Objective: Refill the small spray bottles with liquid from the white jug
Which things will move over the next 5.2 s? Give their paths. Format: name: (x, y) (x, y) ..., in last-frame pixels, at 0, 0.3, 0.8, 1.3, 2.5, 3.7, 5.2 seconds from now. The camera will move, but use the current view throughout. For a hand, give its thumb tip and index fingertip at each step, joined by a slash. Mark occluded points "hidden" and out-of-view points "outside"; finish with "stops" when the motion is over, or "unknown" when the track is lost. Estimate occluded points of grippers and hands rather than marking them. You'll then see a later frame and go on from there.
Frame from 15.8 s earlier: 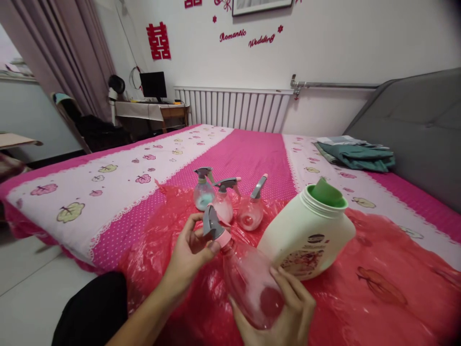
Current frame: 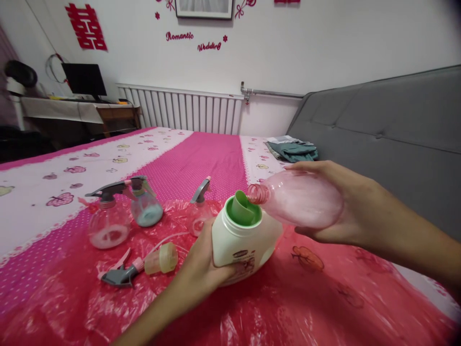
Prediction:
foamy pink spray bottle: (299, 199) (297, 197) (295, 193) (294, 191) (296, 192) (296, 191) (294, 187)
right hand: (300, 215)/(291, 169) (296, 214)/(287, 170) (303, 206)/(286, 166) (305, 205)/(285, 164) (313, 202)/(286, 163) (314, 202)/(290, 162) (331, 195)/(286, 156)

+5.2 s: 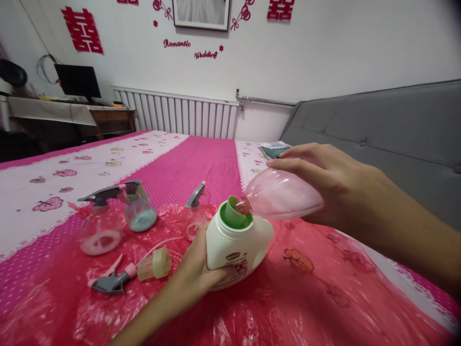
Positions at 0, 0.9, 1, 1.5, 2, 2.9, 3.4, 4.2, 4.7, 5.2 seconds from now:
foamy pink spray bottle: (282, 193) (284, 187) (284, 187) (284, 186) (280, 184) (264, 176) (258, 172) (269, 170) (275, 172) (265, 179)
right hand: (314, 201)/(274, 165) (332, 188)/(277, 161) (330, 184)/(275, 161) (335, 178)/(274, 162) (324, 166)/(267, 163) (289, 152)/(245, 163) (275, 149)/(233, 161) (291, 145)/(245, 153) (296, 147)/(253, 152) (300, 153)/(251, 156)

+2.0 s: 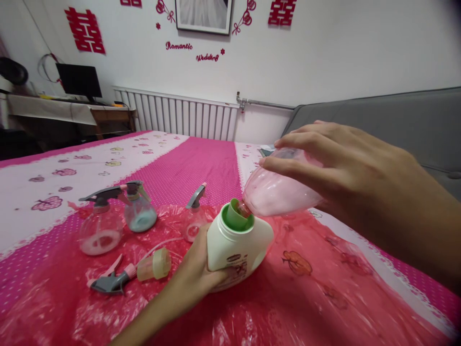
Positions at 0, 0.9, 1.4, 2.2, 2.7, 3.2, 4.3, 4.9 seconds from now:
foamy pink spray bottle: (281, 187) (266, 179) (260, 175) (271, 174) (276, 176) (266, 182) (272, 190) (286, 207)
right hand: (323, 171)/(268, 166) (290, 157)/(247, 166) (277, 153)/(236, 164) (292, 150)/(248, 157) (296, 152)/(255, 156) (300, 157)/(253, 160) (297, 176)/(264, 167) (279, 237)/(279, 186)

